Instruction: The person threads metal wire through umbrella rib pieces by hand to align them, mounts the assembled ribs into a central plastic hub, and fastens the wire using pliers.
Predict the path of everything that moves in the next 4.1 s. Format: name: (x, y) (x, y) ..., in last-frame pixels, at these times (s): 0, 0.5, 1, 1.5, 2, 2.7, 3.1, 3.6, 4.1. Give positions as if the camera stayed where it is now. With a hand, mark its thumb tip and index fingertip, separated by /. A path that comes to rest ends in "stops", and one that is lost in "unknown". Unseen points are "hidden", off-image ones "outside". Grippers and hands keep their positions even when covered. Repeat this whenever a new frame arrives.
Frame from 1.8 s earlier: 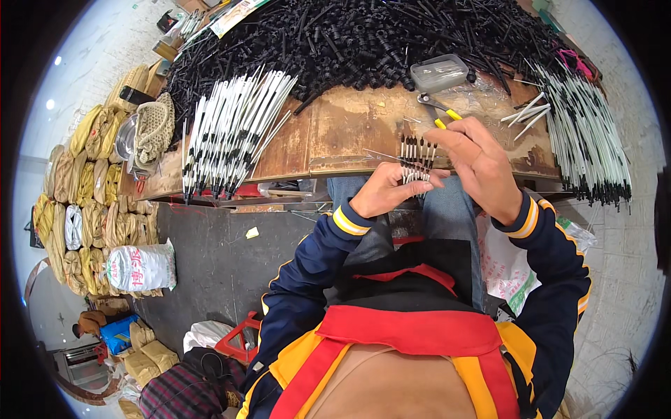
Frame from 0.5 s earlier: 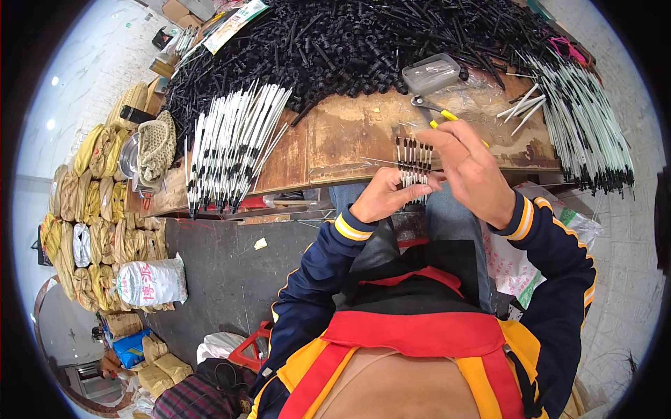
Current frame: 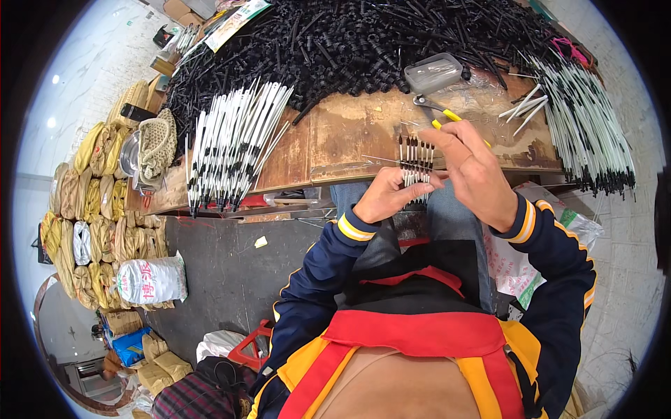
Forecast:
bundle of white and black umbrella ribs: (415, 172) (416, 170) (413, 168) (391, 189) (388, 228) (383, 162) (377, 151) (378, 173) (384, 175)
left hand: (430, 188)/(439, 183) (431, 188)/(438, 186) (438, 162)/(446, 148) (417, 211)/(432, 189) (403, 260)/(421, 244) (408, 182)/(419, 175) (395, 172)/(400, 154) (395, 194)/(390, 154) (393, 192)/(402, 153)
right hand: (446, 162)/(429, 134) (459, 159)/(454, 129) (464, 116)/(415, 119) (443, 189)/(390, 199) (407, 181)/(376, 195) (443, 175)/(437, 159) (368, 155)/(353, 141) (370, 189)/(359, 174) (424, 137)/(419, 119)

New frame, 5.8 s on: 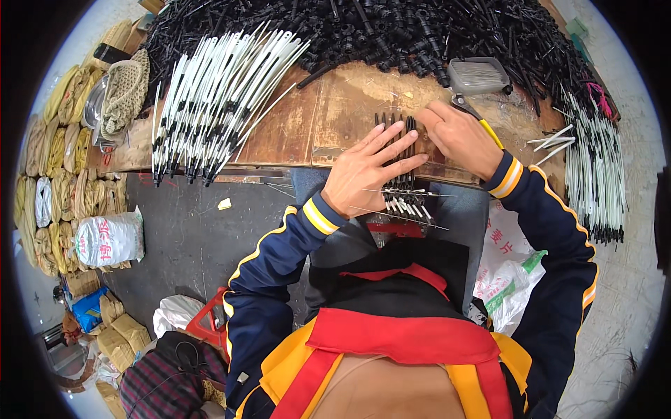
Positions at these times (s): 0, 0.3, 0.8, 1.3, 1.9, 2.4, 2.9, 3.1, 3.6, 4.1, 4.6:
bundle of white and black umbrella ribs: (402, 178) (403, 182) (406, 181) (410, 183) (439, 194) (436, 201) (430, 193) (435, 194) (427, 200) (433, 197) (434, 198)
black plastic hub: hidden hidden hidden hidden hidden hidden hidden (403, 81) (406, 125) (408, 122) (402, 116)
left hand: (378, 176)/(427, 155) (387, 186)/(433, 155) (394, 192)/(431, 157) (399, 191)/(429, 155) (445, 222)/(449, 204) (387, 150)/(386, 141) (385, 70)/(385, 55) (396, 86)/(397, 65) (396, 121)/(401, 102) (396, 128)/(400, 104) (398, 127)/(395, 97)
right hand: (434, 132)/(419, 116) (427, 131)/(408, 112) (442, 130)/(433, 116) (407, 226)/(390, 166) (428, 184)/(421, 156) (421, 205)/(417, 182) (415, 197)/(411, 177) (418, 192)/(412, 178) (415, 190)/(406, 177) (425, 187)/(408, 173) (428, 188)/(412, 174)

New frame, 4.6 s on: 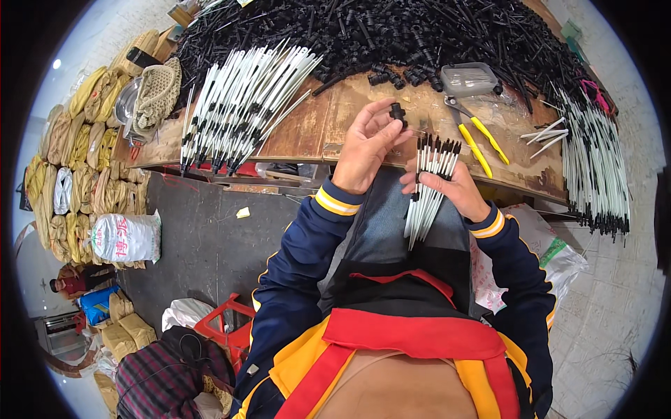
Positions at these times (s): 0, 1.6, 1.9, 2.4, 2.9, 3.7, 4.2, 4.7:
black plastic hub: (398, 115) (409, 121) (410, 122) (408, 122) (408, 121) (403, 121) (409, 122) (413, 127)
left hand: (395, 123)/(393, 100) (401, 127)/(403, 104) (402, 128)/(405, 105) (398, 127)/(408, 113) (398, 130)/(404, 114) (407, 132)/(403, 113) (408, 136)/(403, 113) (410, 141)/(406, 120)
right hand: (423, 176)/(410, 166) (423, 173)/(411, 164) (424, 172)/(409, 164) (420, 169)/(410, 167) (418, 168)/(408, 164) (409, 172)/(404, 155) (425, 172)/(429, 156) (424, 168)/(423, 165)

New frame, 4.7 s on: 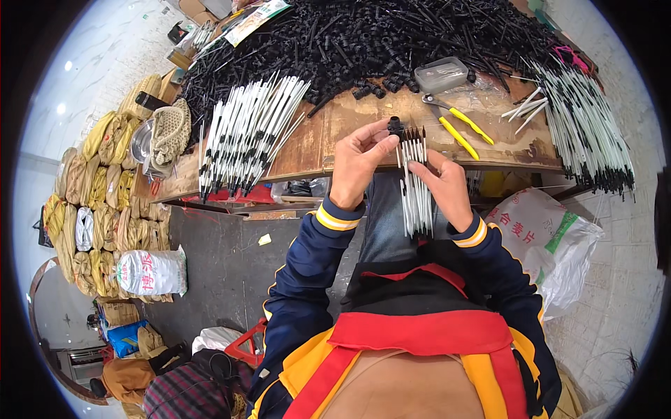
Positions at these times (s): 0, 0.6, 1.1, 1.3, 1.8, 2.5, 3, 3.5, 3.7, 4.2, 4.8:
bundle of white and black umbrella ribs: (415, 178) (417, 186) (413, 195) (412, 201) (414, 219) (415, 214) (419, 213) (419, 210) (415, 209) (414, 202) (408, 234)
black plastic hub: (395, 128) (397, 130) (394, 142) (397, 151) (403, 173) (403, 162) (402, 163) (403, 161) (399, 161) (397, 147) (395, 186)
left hand: (394, 141)/(389, 123) (388, 141)/(390, 123) (385, 150)/(398, 134) (387, 159)/(401, 143) (391, 180)/(408, 165) (395, 172)/(397, 157) (412, 178)/(399, 162) (408, 175)/(407, 159) (400, 171)/(407, 157) (406, 156)/(409, 143) (407, 192)/(406, 181)
right hand: (414, 163)/(414, 161) (421, 165)/(414, 165) (416, 179)/(411, 175) (415, 189)/(410, 183) (418, 208)/(410, 201) (418, 198)/(412, 193) (416, 202)/(412, 197) (432, 195)/(425, 180) (427, 196)/(417, 181) (424, 186)/(416, 175) (417, 222)/(417, 220)

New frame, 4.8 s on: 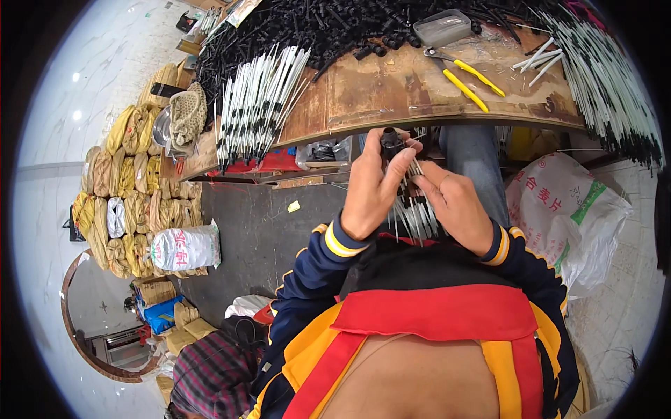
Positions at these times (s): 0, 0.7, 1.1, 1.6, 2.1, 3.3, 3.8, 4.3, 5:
bundle of white and black umbrella ribs: (409, 192) (395, 203) (400, 199) (399, 196) (398, 201) (387, 217) (397, 208) (402, 203) (401, 209)
black plastic hub: (391, 141) (369, 163) (379, 156) (371, 163) (384, 170) (380, 187) (388, 178) (389, 171) (395, 178)
yellow-handled pliers: (455, 72) (455, 72) (455, 72) (455, 72) (469, 70) (440, 191) (439, 184) (443, 168) (455, 189)
left hand: (402, 146)/(405, 136) (397, 183)/(388, 160) (406, 176)/(402, 156) (395, 168)/(390, 165) (406, 179)/(397, 174) (403, 202)/(397, 183) (408, 189)/(407, 159) (411, 189)/(412, 163) (417, 192)/(410, 181)
right hand: (419, 179)/(420, 177) (405, 187)/(402, 181) (408, 184)/(408, 181) (463, 107)/(475, 92) (464, 87)/(458, 92) (453, 223)/(447, 193) (443, 207)/(436, 175) (453, 186)/(450, 155) (450, 200)/(457, 209)

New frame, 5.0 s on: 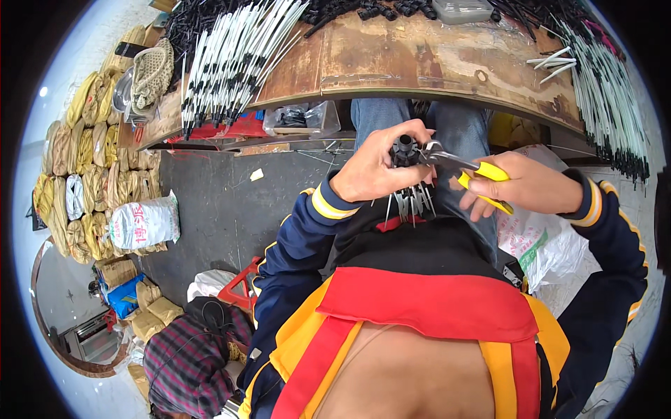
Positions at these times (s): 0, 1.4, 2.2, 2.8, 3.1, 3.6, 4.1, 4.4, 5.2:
bundle of white and black umbrella ribs: (409, 186) (404, 188) (411, 194) (405, 200) (399, 194) (396, 189) (394, 192) (393, 195) (366, 183)
black plastic hub: (405, 151) (393, 153) (405, 166) (400, 189) (389, 173) (383, 164) (371, 169) (373, 173) (328, 142)
yellow-handled pliers: (472, 172) (459, 176) (468, 180) (465, 215) (461, 187) (454, 175) (438, 185) (440, 188) (444, 133)
left hand: (428, 170)/(422, 157) (417, 176)/(426, 150) (423, 183)/(436, 159) (429, 228)/(437, 188) (426, 210)/(428, 168) (420, 201)/(422, 155) (414, 196)/(414, 160) (415, 206)/(407, 178) (354, 141)/(351, 137)
right hand: (471, 183)/(468, 192) (469, 192)/(457, 170) (474, 211)/(466, 176) (475, 258)/(471, 238) (475, 221)/(474, 185) (472, 194)/(474, 162) (444, 203)/(455, 200) (448, 202)/(451, 208) (457, 154)/(455, 136)

